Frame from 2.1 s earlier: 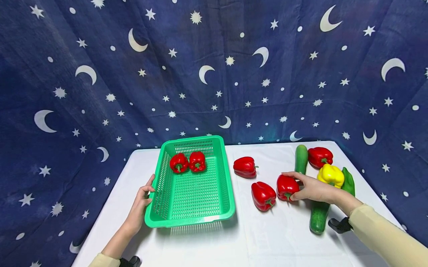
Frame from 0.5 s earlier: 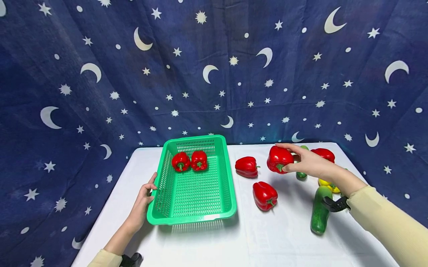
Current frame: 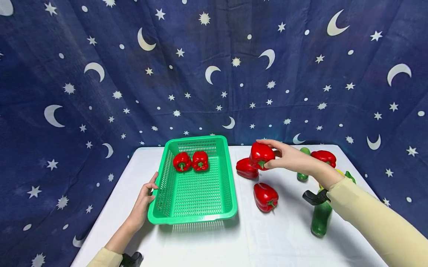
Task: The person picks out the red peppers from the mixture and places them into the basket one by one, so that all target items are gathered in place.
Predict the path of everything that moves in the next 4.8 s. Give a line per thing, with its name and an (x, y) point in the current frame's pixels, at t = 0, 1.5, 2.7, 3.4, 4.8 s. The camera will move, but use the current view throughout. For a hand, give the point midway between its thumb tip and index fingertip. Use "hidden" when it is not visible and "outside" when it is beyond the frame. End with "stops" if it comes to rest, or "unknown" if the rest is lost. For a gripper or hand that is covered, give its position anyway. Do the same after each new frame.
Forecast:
red bell pepper: (262, 156) (202, 153) (184, 165) (181, 177) (180, 181)
right hand: (263, 154) (202, 151) (183, 165) (180, 176) (180, 179)

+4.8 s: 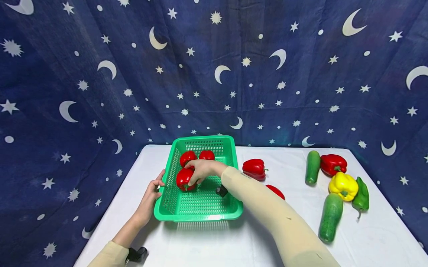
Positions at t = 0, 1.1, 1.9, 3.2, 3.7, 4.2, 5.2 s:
right hand: (187, 178) (187, 176) (193, 165) (255, 157) (270, 173) (275, 189) (276, 197)

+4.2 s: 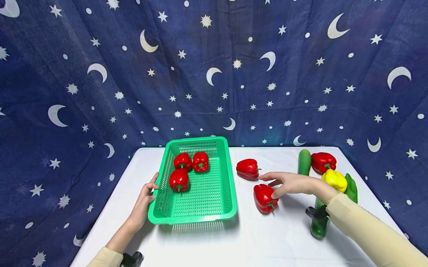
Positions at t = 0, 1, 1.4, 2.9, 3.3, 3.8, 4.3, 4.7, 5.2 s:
right hand: (268, 188) (269, 196) stops

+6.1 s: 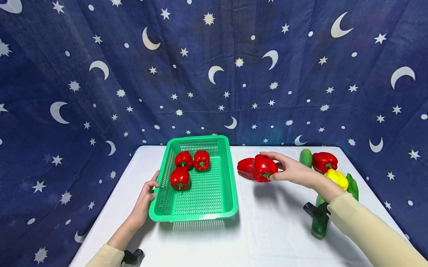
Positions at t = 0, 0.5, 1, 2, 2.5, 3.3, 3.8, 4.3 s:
red bell pepper: (264, 168) (247, 160) (229, 156) (206, 159) (203, 162) (204, 178) (200, 180) (201, 182)
right hand: (267, 167) (250, 158) (231, 155) (210, 156) (204, 161) (204, 176) (200, 179) (200, 180)

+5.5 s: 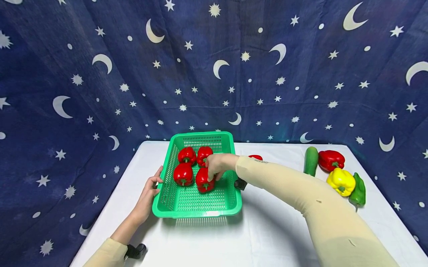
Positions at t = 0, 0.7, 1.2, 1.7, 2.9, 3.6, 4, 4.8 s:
red bell pepper: (255, 158) (255, 158) (255, 158) (255, 158) (255, 158) (255, 158) (255, 158) (259, 168)
right hand: (208, 175) (207, 173) (208, 167) (214, 154) (255, 148) (261, 156) (260, 159) (258, 162)

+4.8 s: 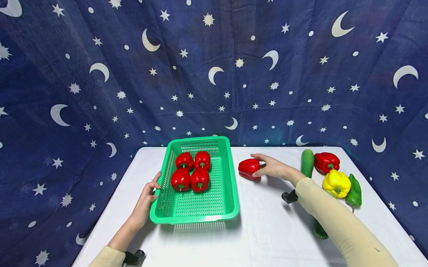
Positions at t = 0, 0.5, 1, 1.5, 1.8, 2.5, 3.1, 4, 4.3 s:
red bell pepper: (249, 169) (250, 169) (259, 170) (259, 170) (257, 172) stops
right hand: (254, 165) (254, 167) (264, 167) (263, 168) (265, 170) (261, 170) (260, 171) stops

